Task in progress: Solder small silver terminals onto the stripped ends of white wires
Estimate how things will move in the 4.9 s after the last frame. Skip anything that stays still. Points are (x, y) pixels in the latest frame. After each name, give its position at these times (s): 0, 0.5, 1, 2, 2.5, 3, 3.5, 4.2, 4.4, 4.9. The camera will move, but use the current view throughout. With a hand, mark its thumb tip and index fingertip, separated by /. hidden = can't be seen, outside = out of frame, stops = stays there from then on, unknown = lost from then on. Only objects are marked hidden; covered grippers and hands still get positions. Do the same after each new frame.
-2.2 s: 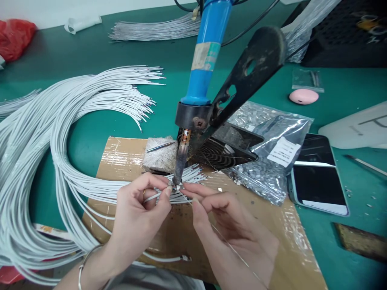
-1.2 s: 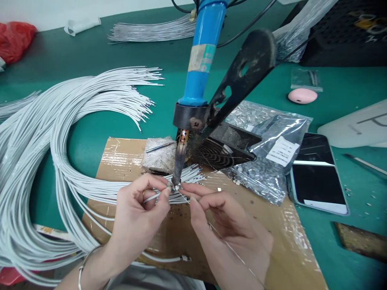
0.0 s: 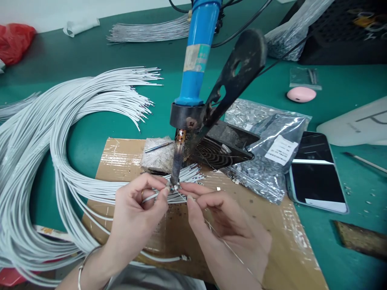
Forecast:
thin solder wire: (220, 238) (222, 239) (221, 238) (220, 237) (220, 237) (220, 237) (220, 240) (219, 236) (212, 235) (216, 238)
small silver terminal: (175, 187) (176, 186) (176, 186) (175, 186) (175, 186) (175, 187) (175, 191) (178, 196) (178, 195) (178, 191)
left hand: (171, 192)/(166, 196) (172, 191)/(168, 194) (171, 190)/(166, 193) (172, 189)/(167, 194) (172, 189)/(167, 193) (172, 191)/(166, 195) (171, 196)/(166, 200) (170, 198)/(167, 204) (168, 195)/(166, 204) (169, 192)/(168, 199)
right hand: (189, 197)/(193, 214) (191, 198)/(193, 213) (190, 197)/(192, 211) (188, 197)/(191, 211) (186, 198)/(189, 210) (186, 196)/(189, 210) (190, 195)/(188, 192) (193, 197)/(183, 193) (212, 200)/(197, 189) (195, 203)/(196, 217)

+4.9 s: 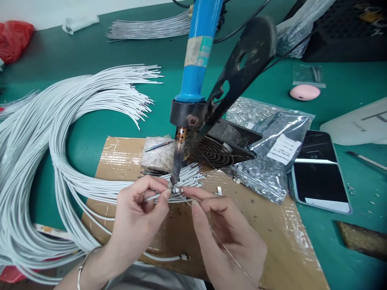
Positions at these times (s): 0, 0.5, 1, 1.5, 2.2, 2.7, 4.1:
thin solder wire: (216, 238) (215, 235) (215, 235) (215, 236) (217, 240) (218, 240) (253, 248)
white wire: (152, 197) (152, 195) (151, 196) (150, 197) (150, 197) (150, 201) (179, 260)
small silver terminal: (178, 190) (177, 187) (177, 188) (177, 188) (176, 188) (176, 192) (193, 260)
left hand: (169, 192)/(168, 198) (168, 190)/(169, 198) (167, 191)/(168, 197) (167, 190)/(168, 196) (167, 190)/(167, 198) (167, 193)/(166, 201) (154, 252)/(162, 243)
right hand: (195, 203)/(196, 217) (192, 200)/(197, 216) (192, 201)/(196, 218) (192, 200)/(195, 216) (190, 199)/(193, 215) (192, 202)/(195, 216) (215, 200)/(215, 202)

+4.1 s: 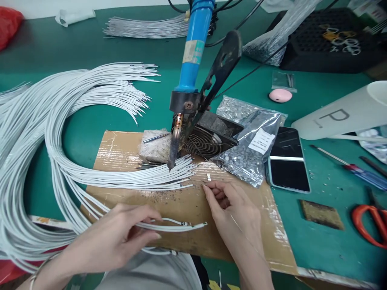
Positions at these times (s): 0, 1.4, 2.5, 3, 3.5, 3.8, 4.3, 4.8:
thin solder wire: (236, 223) (214, 223) (211, 224) (212, 226) (216, 230) (224, 243) (214, 221) (212, 228)
pair of white wires: (169, 228) (161, 212) (164, 209) (162, 214) (156, 213) stops
small silver terminal: (205, 184) (184, 209) (179, 210) (181, 216) (180, 219) (181, 222) (182, 216) (181, 211)
left hand: (152, 232)/(159, 225) (182, 211)/(173, 216) (179, 206)/(170, 222) (180, 210)/(169, 226) (179, 213)/(168, 222) (179, 220)/(173, 228) (178, 215)/(170, 225) (173, 208)/(170, 220)
right hand: (206, 185)/(206, 188) (184, 209)/(180, 211) (181, 208)/(176, 206) (182, 212)/(178, 214) (183, 219)/(179, 222) (184, 222)/(180, 227) (184, 218)/(182, 219) (183, 210)/(178, 209)

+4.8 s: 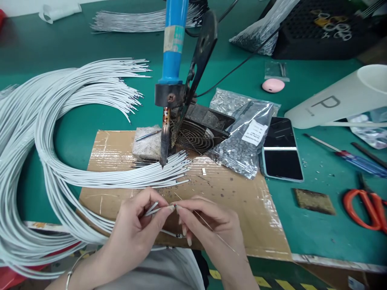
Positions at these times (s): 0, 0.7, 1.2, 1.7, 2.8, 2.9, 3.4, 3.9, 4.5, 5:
thin solder wire: (206, 222) (212, 220) (208, 221) (204, 221) (204, 218) (204, 218) (209, 214) (208, 215) (207, 215) (210, 211)
small silver terminal: (175, 207) (183, 202) (179, 205) (173, 204) (173, 206) (172, 205) (181, 202) (175, 203) (173, 204) (177, 201)
left hand: (168, 205)/(165, 217) (169, 196)/(165, 211) (175, 202)/(163, 210) (173, 204)/(163, 210) (171, 203)/(164, 210) (171, 202)/(163, 209) (169, 199)/(165, 205) (169, 200)/(165, 207) (170, 202)/(166, 207) (170, 201)/(169, 206)
right hand: (177, 207)/(172, 205) (184, 201)/(180, 199) (180, 205)/(177, 205) (177, 207)/(174, 205) (177, 206)/(176, 210) (177, 205)/(177, 209) (183, 198)/(182, 201) (179, 197)/(177, 201) (178, 199)/(175, 204) (194, 194)/(179, 189)

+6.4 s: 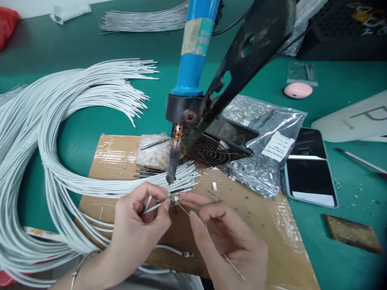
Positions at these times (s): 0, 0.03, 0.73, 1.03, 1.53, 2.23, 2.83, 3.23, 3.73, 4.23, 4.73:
thin solder wire: (209, 238) (209, 238) (209, 235) (208, 233) (211, 231) (215, 233) stops
pair of white wires: (151, 208) (151, 208) (150, 206) (149, 205) (148, 196) (147, 192) stops
small silver terminal: (175, 198) (175, 198) (176, 196) (175, 194) (173, 188) (173, 185) stops
left hand: (166, 204)/(167, 204) (166, 204)/(167, 204) (166, 201)/(167, 205) (166, 201)/(167, 204) (166, 191)/(165, 196) (169, 185)/(165, 192) stops
right hand: (192, 210)/(197, 229) (192, 210)/(196, 229) (190, 209)/(195, 227) (188, 207)/(193, 224) (186, 199)/(193, 217) (185, 194)/(191, 211) (185, 195)/(190, 211) (185, 195)/(189, 210) stops

